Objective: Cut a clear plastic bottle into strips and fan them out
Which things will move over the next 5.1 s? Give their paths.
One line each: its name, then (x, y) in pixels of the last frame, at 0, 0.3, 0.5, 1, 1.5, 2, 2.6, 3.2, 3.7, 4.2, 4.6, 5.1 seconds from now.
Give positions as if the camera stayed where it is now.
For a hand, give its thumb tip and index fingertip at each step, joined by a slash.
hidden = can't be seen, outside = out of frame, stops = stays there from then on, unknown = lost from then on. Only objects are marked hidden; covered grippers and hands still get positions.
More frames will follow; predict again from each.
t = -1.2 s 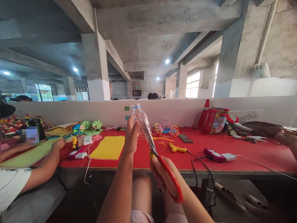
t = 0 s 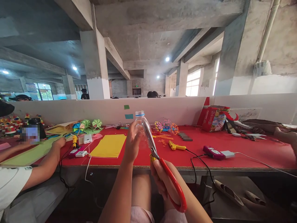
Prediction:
scissors with red and yellow handles: (155, 154) (155, 154) (154, 154) (155, 153) (150, 140) (150, 135) (151, 138) (150, 141) stops
left hand: (139, 130)/(140, 121) (140, 131)/(141, 121) (140, 131)/(140, 121) (138, 130)/(138, 120) (140, 127)/(140, 124) (144, 126)/(144, 125) (139, 131)/(139, 131) stops
right hand: (153, 162)/(153, 176) (153, 161)/(153, 175) (152, 161)/(155, 176) (151, 155)/(156, 173) (146, 140)/(150, 150) (146, 134)/(150, 142) (149, 139)/(154, 145) (148, 142)/(153, 148) stops

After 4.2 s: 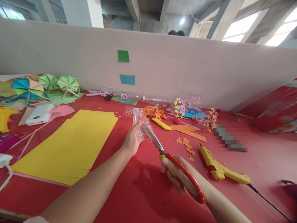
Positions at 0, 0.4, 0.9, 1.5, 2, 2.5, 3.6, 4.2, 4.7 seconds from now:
clear plastic bottle top: (141, 123) (137, 121) (139, 121) (139, 121) (139, 120) (141, 120) (146, 122) (146, 122) (148, 125)
left hand: (141, 120)/(143, 123) (139, 118)/(140, 120) (141, 120)/(142, 119) (141, 119)/(140, 118) (141, 119)/(136, 112) (143, 120)/(136, 111) (149, 124)/(142, 113) (150, 125)/(143, 113) (153, 128)/(146, 115)
right hand: (161, 157)/(166, 173) (160, 158)/(166, 174) (160, 156)/(165, 173) (156, 157)/(167, 173) (158, 156)/(166, 172) (156, 156)/(168, 173) (164, 151)/(165, 169) stops

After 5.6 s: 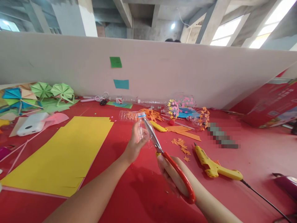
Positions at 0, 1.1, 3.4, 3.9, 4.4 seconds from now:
clear plastic bottle top: (143, 129) (131, 125) (133, 124) stops
left hand: (148, 132)/(142, 120) (131, 122)/(131, 119) (129, 120)/(130, 117) unknown
right hand: (154, 153)/(164, 171) (154, 161)/(165, 174) (153, 158)/(160, 173) stops

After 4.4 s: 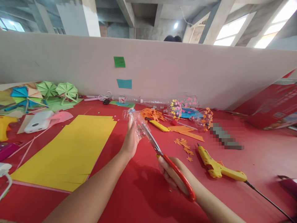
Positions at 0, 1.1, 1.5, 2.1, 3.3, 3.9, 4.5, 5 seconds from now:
clear plastic bottle top: (137, 123) (144, 127) (144, 127) (147, 130) (136, 125) (133, 125) (134, 124) (136, 125)
left hand: (136, 121)/(136, 116) (143, 126)/(140, 118) (143, 126)/(141, 118) (148, 129)/(146, 120) (133, 120)/(137, 119) (133, 121)/(134, 121) (136, 123)/(136, 122) (138, 123)/(138, 123)

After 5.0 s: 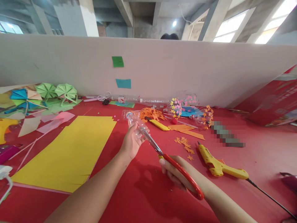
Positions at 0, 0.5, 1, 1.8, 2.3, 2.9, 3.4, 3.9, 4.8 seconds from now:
clear plastic bottle top: (136, 125) (136, 124) (136, 124) (138, 125) (141, 125) (144, 128) (144, 128) (147, 130) (146, 130)
scissors with red and yellow handles: (161, 154) (161, 154) (161, 154) (161, 154) (162, 152) (163, 151) (163, 152) (164, 150) (164, 149)
left hand: (138, 123)/(138, 123) (138, 122)/(138, 122) (132, 119)/(139, 120) (136, 120)/(140, 120) (141, 123)/(143, 120) (144, 125)/(144, 119) (144, 124)/(143, 119) (148, 128)/(144, 119) (149, 129)/(143, 119)
right hand: (157, 158)/(168, 172) (156, 158)/(168, 172) (154, 157)/(167, 171) (154, 157)/(166, 171) (158, 154)/(164, 170) (159, 152)/(164, 170) (157, 153)/(169, 170) (159, 151)/(167, 169) (159, 151)/(169, 169)

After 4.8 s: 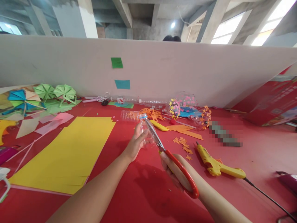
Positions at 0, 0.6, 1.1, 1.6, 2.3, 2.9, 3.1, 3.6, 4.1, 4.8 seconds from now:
clear plastic bottle top: (145, 131) (138, 126) (131, 125) (132, 125) (134, 127) stops
scissors with red and yellow handles: (163, 149) (161, 152) (160, 156) (161, 155) (160, 156) stops
left hand: (148, 129)/(142, 119) (137, 123)/(141, 121) (132, 123)/(133, 124) (133, 124)/(134, 124) (136, 124)/(138, 127) (137, 124)/(137, 126) (137, 124)/(136, 126) (137, 124)/(136, 125) (138, 124)/(135, 123) (138, 125)/(136, 122)
right hand: (158, 151)/(168, 169) (158, 154)/(164, 170) (155, 168)/(172, 173) (156, 161)/(167, 174) (155, 159)/(165, 174) (154, 158)/(165, 174) (155, 159)/(166, 174) (153, 160)/(165, 174) stops

